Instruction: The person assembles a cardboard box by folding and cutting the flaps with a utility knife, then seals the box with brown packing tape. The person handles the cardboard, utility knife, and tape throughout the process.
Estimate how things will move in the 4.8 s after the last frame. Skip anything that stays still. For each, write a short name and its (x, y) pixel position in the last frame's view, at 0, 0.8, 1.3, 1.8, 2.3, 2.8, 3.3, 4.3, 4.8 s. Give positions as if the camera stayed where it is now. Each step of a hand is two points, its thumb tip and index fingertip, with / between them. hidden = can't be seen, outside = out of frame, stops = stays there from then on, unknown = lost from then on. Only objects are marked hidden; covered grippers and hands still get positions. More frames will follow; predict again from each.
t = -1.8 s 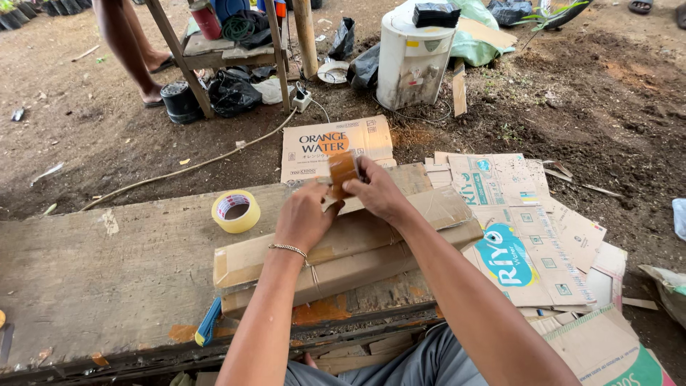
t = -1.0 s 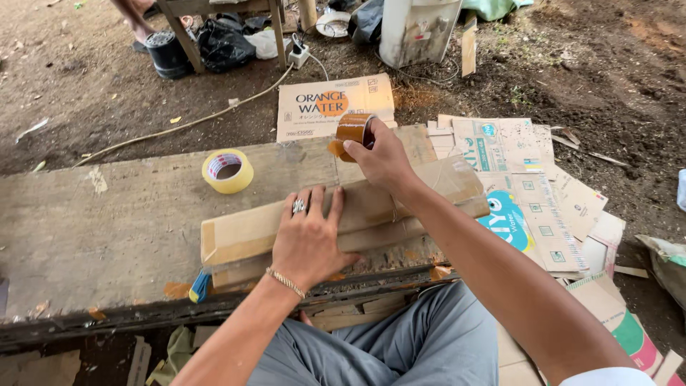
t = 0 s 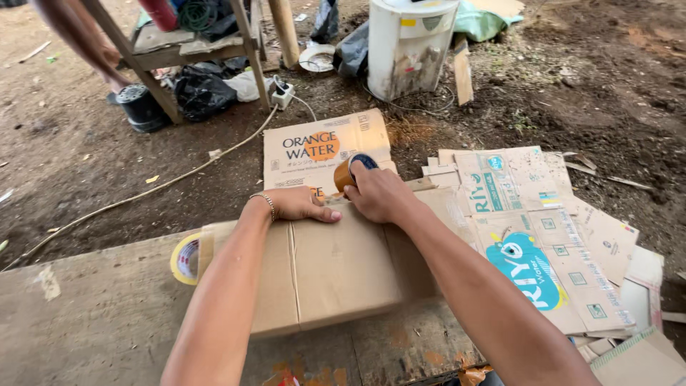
brown packing tape roll: (355, 173) (394, 223) (369, 206) (358, 212) (353, 217) (332, 202) (332, 202) (313, 200) (316, 193)
long brown cardboard box: (334, 261) (381, 344) (386, 352) stops
left hand: (337, 219)/(322, 221) (368, 270)/(342, 287) (349, 262)/(338, 264) (340, 261)/(341, 252) (335, 247)/(332, 246) (309, 205)/(318, 210) (319, 197)/(333, 193) (291, 191)/(309, 188) (308, 192)/(322, 187)
right hand: (347, 186)/(361, 174) (384, 233)/(399, 222) (353, 201)/(363, 195) (341, 222)/(353, 215) (337, 224)/(352, 217) (337, 210)/(336, 199) (351, 213)/(339, 199) (345, 212)/(347, 220) (344, 206)/(346, 211)

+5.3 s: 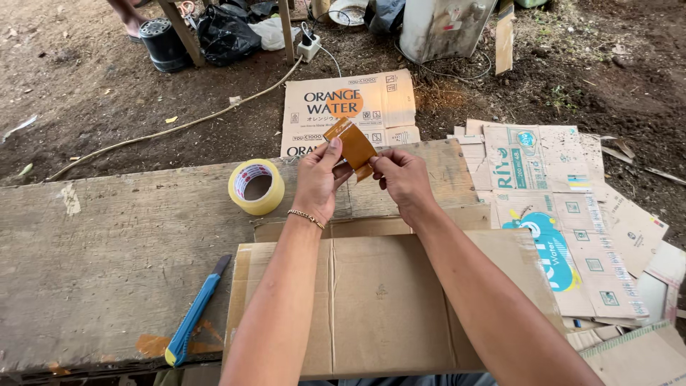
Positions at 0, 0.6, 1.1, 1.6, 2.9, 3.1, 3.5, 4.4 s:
brown packing tape roll: (347, 145) (339, 151) (339, 155) (342, 160) (337, 145) (337, 147) (341, 152) (340, 144)
left hand: (337, 140)/(349, 140) (333, 138)/(341, 149) (342, 138)/(345, 149) (347, 144)/(347, 149) (328, 130)/(335, 133) (332, 132)/(339, 135) stops
right hand: (376, 158)/(373, 164) (369, 163)/(374, 157) (362, 171)/(365, 164) (366, 175)/(369, 172) (367, 162)/(375, 149) (374, 154)/(379, 147) (363, 163)/(363, 150) (369, 162)/(373, 158)

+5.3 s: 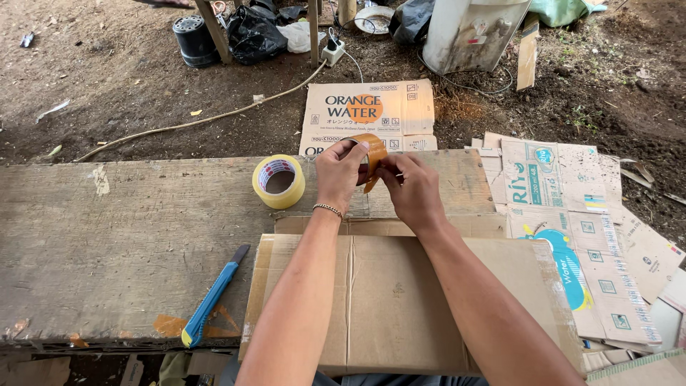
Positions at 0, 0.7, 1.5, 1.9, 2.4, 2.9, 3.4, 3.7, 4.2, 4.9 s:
brown packing tape roll: (364, 157) (366, 167) (366, 157) (365, 155) (363, 162) (366, 172) (359, 166) (361, 166) (365, 171) (362, 162)
left hand: (365, 143)/(369, 146) (367, 148)/(370, 155) (362, 142)/(366, 147) (357, 139)/(362, 144) (364, 144)/(367, 152) (365, 154)/(366, 168) (356, 148)/(359, 155) (359, 150)/(361, 157) (365, 154)/(366, 161) (357, 142)/(360, 148)
right hand: (383, 171)/(383, 160) (383, 178)/(392, 177) (378, 170)/(389, 161) (384, 168)/(385, 159) (382, 176)/(385, 174) (375, 186)/(390, 176) (378, 173)/(381, 166) (378, 178)/(377, 172) (377, 182)/(385, 178) (379, 171)/(379, 155)

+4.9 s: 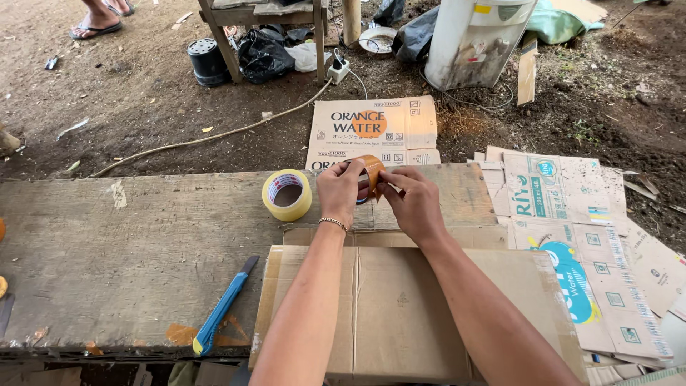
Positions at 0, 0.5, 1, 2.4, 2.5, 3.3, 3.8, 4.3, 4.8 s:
brown packing tape roll: (366, 177) (366, 183) (372, 186) (393, 164) (393, 171) (395, 190) (391, 196) (384, 163) outside
left hand: (361, 159)/(364, 164) (364, 163)/(367, 169) (372, 170)/(374, 176) (365, 163)/(372, 165) (367, 169)/(356, 163) (397, 189)/(404, 168) (379, 161)/(395, 164) (357, 139)/(376, 136) outside
right hand: (382, 185)/(382, 170) (384, 187)/(388, 187) (387, 191)/(395, 189) (426, 154)/(411, 180) (421, 156)/(409, 182) (409, 164)/(413, 185) (412, 168)/(409, 174) (428, 325)/(437, 299) outside

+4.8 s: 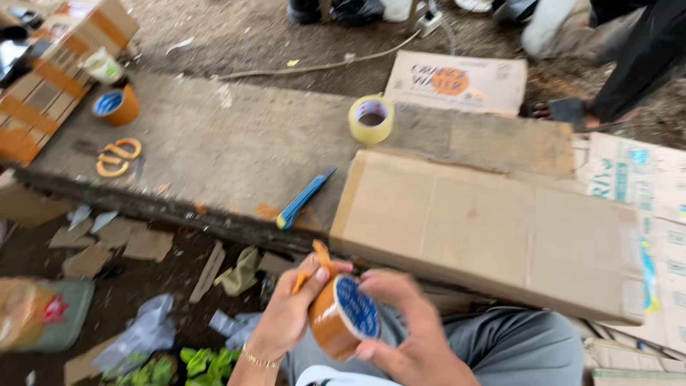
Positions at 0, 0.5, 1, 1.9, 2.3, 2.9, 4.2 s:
brown packing tape roll: (344, 316) (383, 348) outside outside (416, 374) outside hidden
left hand: (328, 268)/(349, 271) (377, 306)/(386, 314) (425, 319)/(430, 332) (413, 295)/(412, 291) (416, 276)/(395, 275) (407, 298)/(384, 300) (412, 381)/(421, 351)
right hand: (356, 343)/(373, 300) (369, 364)/(381, 361) outside outside (413, 370)/(411, 366) (429, 380)/(441, 363) (292, 210)/(300, 197)

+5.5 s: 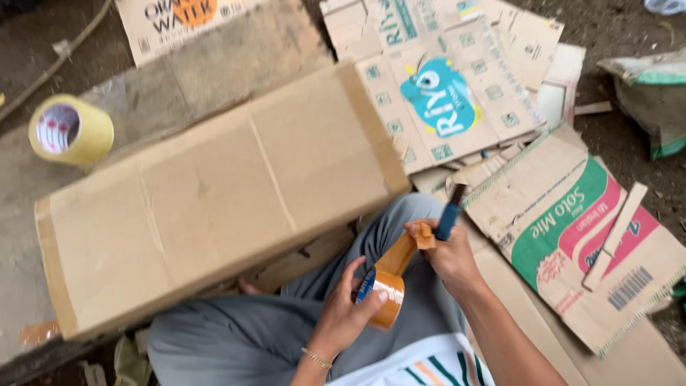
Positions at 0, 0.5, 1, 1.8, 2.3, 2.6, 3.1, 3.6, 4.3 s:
brown packing tape roll: (381, 297) (372, 241) (376, 251) (394, 270) (390, 277) (395, 280) (398, 314) (412, 328) (441, 348)
blue utility knife: (447, 222) (422, 144) (450, 219) (458, 208) (458, 199) (458, 199) (460, 199) (446, 195) (485, 193)
left hand: (386, 296)/(365, 261) (377, 236)/(370, 215) (368, 254)/(374, 220) (386, 256)/(392, 247) (386, 258)/(383, 243) (391, 262)/(391, 251) (405, 293)/(406, 284) (422, 298)/(428, 300) (445, 316)/(459, 316)
right hand: (412, 226)/(407, 230) (392, 155)/(399, 159) (421, 217)/(423, 230) (420, 212)/(419, 218) (419, 205)/(420, 211) (419, 211)/(421, 215) (420, 211)/(424, 220) (414, 208)/(419, 221) (458, 201)/(459, 216)

